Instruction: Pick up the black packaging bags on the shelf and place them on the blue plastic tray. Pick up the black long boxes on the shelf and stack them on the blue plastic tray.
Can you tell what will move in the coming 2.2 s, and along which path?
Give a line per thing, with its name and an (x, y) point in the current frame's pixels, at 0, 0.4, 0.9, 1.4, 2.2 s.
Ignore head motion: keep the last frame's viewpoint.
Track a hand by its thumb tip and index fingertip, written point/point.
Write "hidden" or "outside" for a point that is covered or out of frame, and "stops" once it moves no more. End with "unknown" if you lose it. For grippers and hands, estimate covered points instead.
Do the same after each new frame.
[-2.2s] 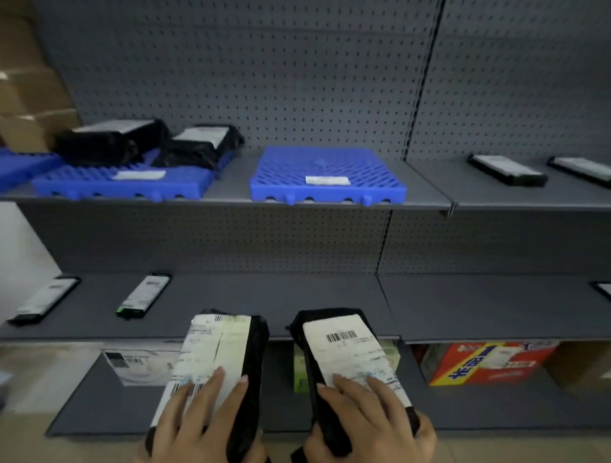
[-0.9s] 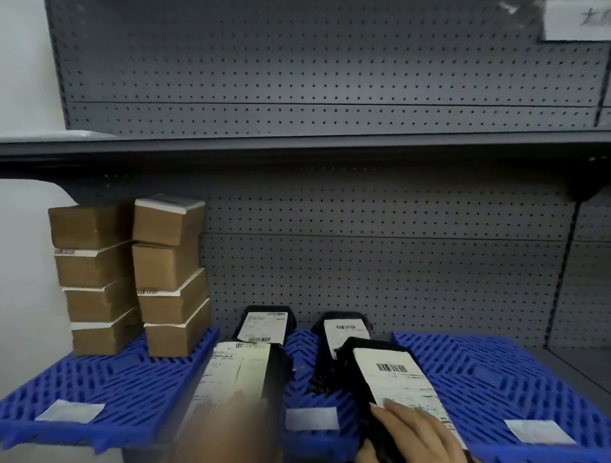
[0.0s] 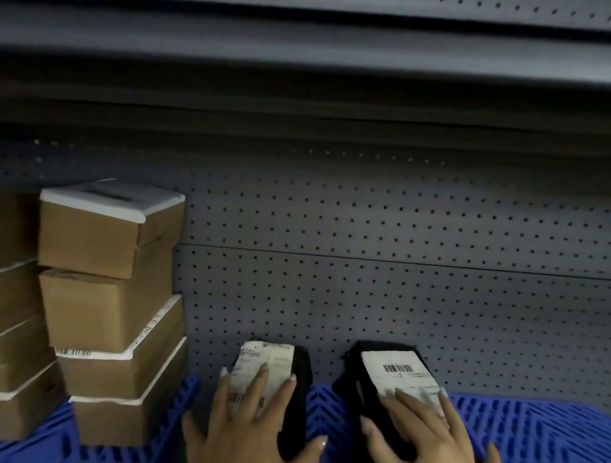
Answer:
black bag with yellowish label: (267, 389) (263, 408) stops
black bag with white label: (396, 391) (404, 413) stops
left hand: (340, 424)/(324, 386) outside/(296, 409) outside unknown
right hand: (348, 433)/(363, 405) outside/(384, 445) outside unknown

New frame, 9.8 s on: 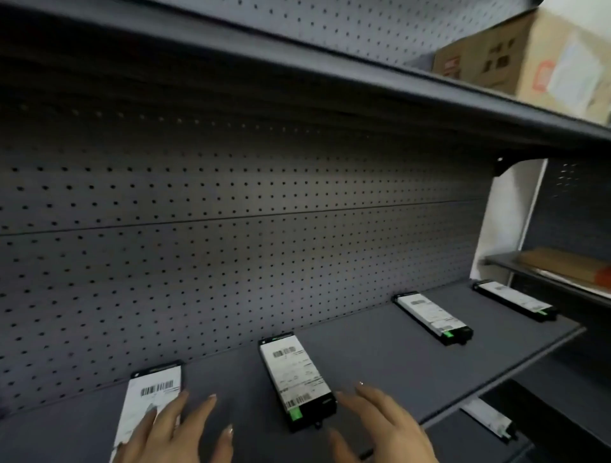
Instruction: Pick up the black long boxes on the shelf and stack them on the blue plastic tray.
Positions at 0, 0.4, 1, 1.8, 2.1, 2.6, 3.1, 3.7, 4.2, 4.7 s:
long black box with white label: (148, 410) (148, 410) (153, 414) outside outside outside outside outside stops
long black box with white label: (296, 378) (296, 378) (287, 366) (94, 423) outside outside outside outside stops
left hand: (236, 413)/(217, 422) (211, 414)/(196, 410) (199, 425)/(191, 402) outside outside unknown
right hand: (324, 442)/(325, 400) (274, 401)/(278, 387) (268, 417)/(266, 386) outside outside outside outside outside unknown

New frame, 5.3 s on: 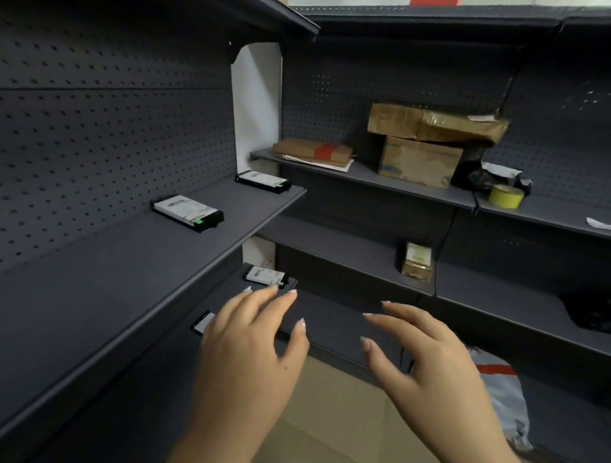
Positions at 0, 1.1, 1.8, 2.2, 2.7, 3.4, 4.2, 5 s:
long black box with white label: (187, 212) (187, 212) (190, 205) (203, 198) (205, 237) hidden hidden hidden
long black box with white label: (264, 180) (264, 180) (262, 176) (250, 173) (225, 193) outside hidden hidden
left hand: (297, 325)/(293, 297) (235, 186)/(216, 191) (221, 203)/(204, 193) (238, 199)/(222, 194) (247, 229)/(224, 228) outside unknown
right hand: (366, 351)/(358, 319) (279, 179)/(273, 173) (270, 191)/(264, 183) (261, 190)/(253, 180) (242, 211)/(228, 201) outside unknown

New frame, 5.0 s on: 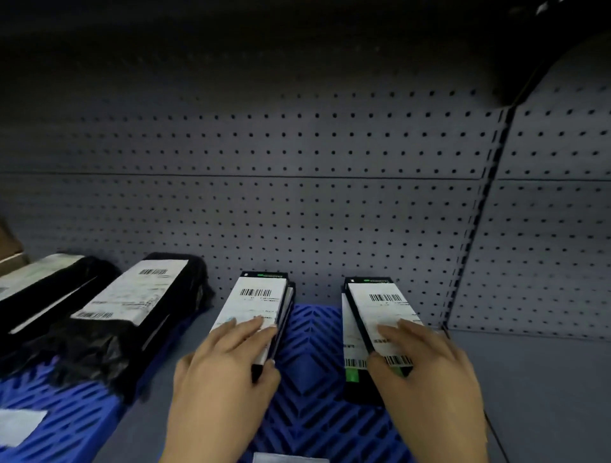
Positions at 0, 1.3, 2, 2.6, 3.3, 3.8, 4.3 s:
long black box with white label: (385, 323) (371, 324) stops
left hand: (277, 365)/(282, 325) (416, 397)/(409, 352) unknown
right hand: (367, 356)/(374, 322) (524, 453)/(527, 422) unknown

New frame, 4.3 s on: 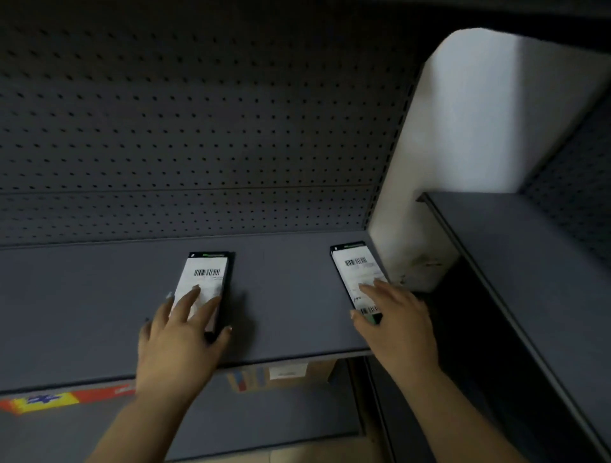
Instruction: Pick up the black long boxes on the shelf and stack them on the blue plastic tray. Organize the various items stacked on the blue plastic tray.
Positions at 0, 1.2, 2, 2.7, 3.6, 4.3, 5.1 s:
long black box with white label: (201, 289) outside hidden hidden hidden hidden hidden
long black box with white label: (361, 278) (440, 452) hidden hidden hidden hidden hidden

